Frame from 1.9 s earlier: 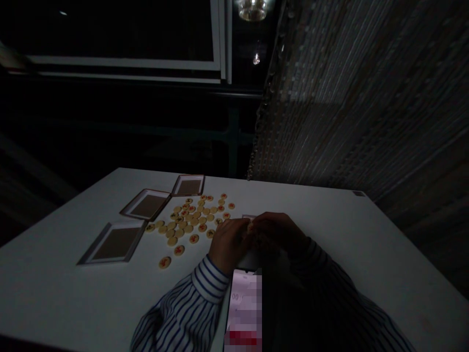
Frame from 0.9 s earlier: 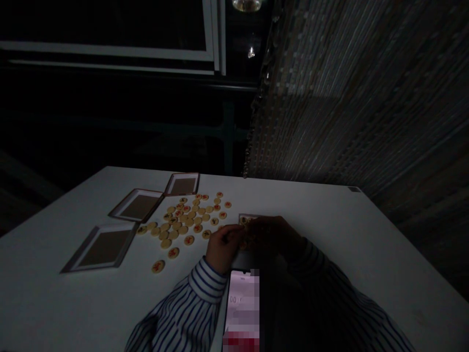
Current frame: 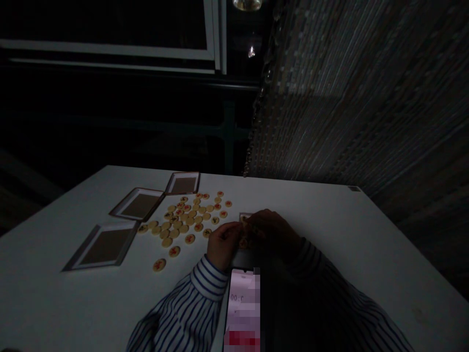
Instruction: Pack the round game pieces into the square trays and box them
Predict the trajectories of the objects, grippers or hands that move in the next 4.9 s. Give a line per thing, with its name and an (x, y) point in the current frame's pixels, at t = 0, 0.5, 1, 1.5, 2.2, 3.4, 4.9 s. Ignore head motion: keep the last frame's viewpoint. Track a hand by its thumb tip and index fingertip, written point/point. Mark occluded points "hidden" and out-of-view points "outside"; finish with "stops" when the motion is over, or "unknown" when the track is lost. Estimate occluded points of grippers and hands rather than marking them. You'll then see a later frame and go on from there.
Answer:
right hand: (249, 233)/(247, 224) (266, 227)/(261, 218) (273, 231)/(268, 226) (275, 234)/(273, 232) (275, 236)/(273, 235) (275, 236)/(274, 235) (271, 232)/(271, 232)

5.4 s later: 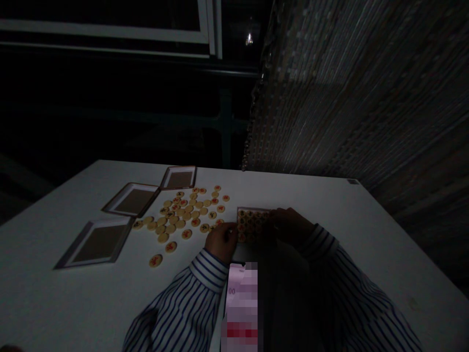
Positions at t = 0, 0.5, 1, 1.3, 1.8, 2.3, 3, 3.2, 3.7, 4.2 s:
round wooden game piece with red character: (221, 208) (221, 208) (221, 208) (221, 208) (221, 208) (221, 208) (222, 206) (222, 206) (232, 201) (246, 208)
left hand: (235, 230)/(238, 225) (235, 230)/(237, 226) (235, 230)/(237, 226) (235, 230)/(237, 226) (233, 229)/(235, 225) (216, 216)/(216, 212) (223, 208)/(222, 207) (223, 206)/(223, 203) (232, 205)/(233, 196) (247, 212)/(247, 203)
right hand: (271, 229)/(272, 229) (271, 239)/(271, 237) (269, 239)/(270, 239) (270, 239)/(271, 238) (276, 208)/(271, 202) (257, 203)/(253, 201) (237, 202)/(232, 201) (238, 201)/(233, 199) (241, 199)/(237, 197) (250, 207)/(247, 205)

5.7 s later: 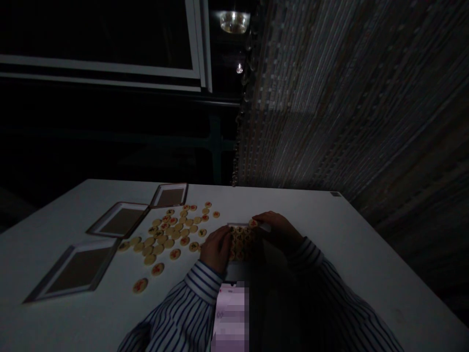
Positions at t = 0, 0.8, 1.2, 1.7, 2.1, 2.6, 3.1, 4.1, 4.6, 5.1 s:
left hand: (229, 236)/(231, 229) (226, 239)/(231, 231) (225, 241)/(231, 231) (224, 242)/(232, 232) (224, 242)/(232, 232) (225, 242)/(231, 233) (225, 241)/(231, 233) (225, 242)/(231, 233) (247, 251)/(250, 241) (253, 253)/(257, 241)
right hand: (255, 229)/(252, 220) (261, 237)/(257, 233) (261, 238)/(257, 234) (261, 239)/(257, 235) (261, 238)/(259, 235) (262, 239)/(258, 235) (260, 238)/(255, 233) (263, 238)/(256, 232) (272, 249)/(263, 242) (267, 261)/(258, 246)

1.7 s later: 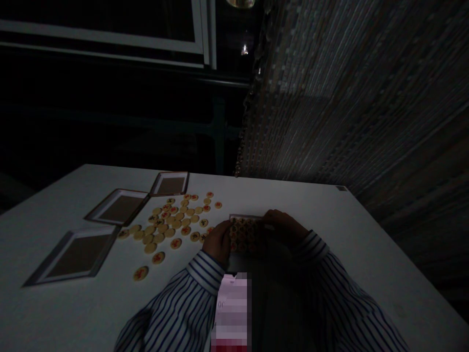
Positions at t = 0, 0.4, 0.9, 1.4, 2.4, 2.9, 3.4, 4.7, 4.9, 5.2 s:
left hand: (227, 233)/(234, 223) (227, 233)/(234, 223) (228, 232)/(234, 224) (228, 232)/(234, 224) (228, 233)/(234, 224) (250, 243)/(253, 233) (256, 245)/(260, 233) (253, 238)/(258, 226) stops
right hand: (264, 231)/(260, 227) (264, 230)/(262, 227) (265, 231)/(261, 227) (264, 230)/(258, 224) (266, 231)/(259, 224) (275, 242)/(266, 234) (269, 253)/(261, 238) (267, 245)/(263, 228) stops

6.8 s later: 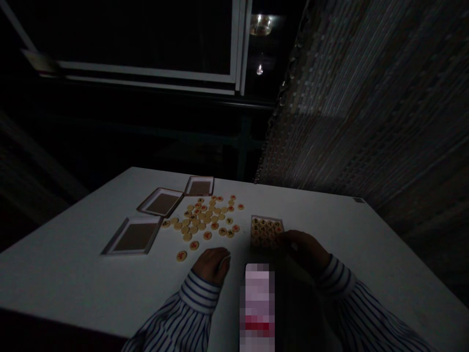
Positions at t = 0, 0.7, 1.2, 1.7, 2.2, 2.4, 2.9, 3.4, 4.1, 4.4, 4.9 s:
round wooden game piece with red character: (231, 208) (231, 208) (231, 208) (231, 208) (231, 208) (231, 208) (231, 208) (235, 200) (252, 203) (259, 209) (268, 218)
left hand: (227, 260)/(230, 254) (206, 255)/(209, 246) (183, 236)/(184, 227) (215, 207)/(216, 205) (228, 211)/(229, 206) (228, 211)/(229, 207) (230, 210)/(231, 206) (235, 203)/(235, 199) (252, 208)/(250, 202) (262, 211)/(258, 209) (267, 217)/(266, 215)
right hand: (284, 246)/(277, 239) (269, 227)/(264, 224) (252, 218)/(248, 216) (241, 209)/(239, 207) (235, 210)/(235, 206) (233, 209)/(235, 207) (232, 208)/(233, 206) (237, 202)/(236, 197) (256, 204)/(251, 202) (263, 211)/(257, 209) (271, 217)/(267, 215)

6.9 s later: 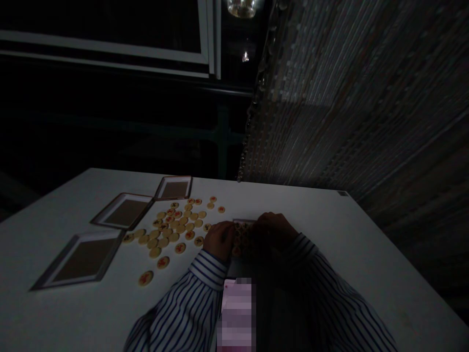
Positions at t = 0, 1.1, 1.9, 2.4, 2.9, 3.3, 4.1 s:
right hand: (257, 231)/(257, 228) (258, 235)/(257, 231) (258, 235)/(257, 232) (258, 235)/(258, 232) (259, 233)/(259, 231) (266, 217)/(265, 217) (262, 219)/(260, 220)

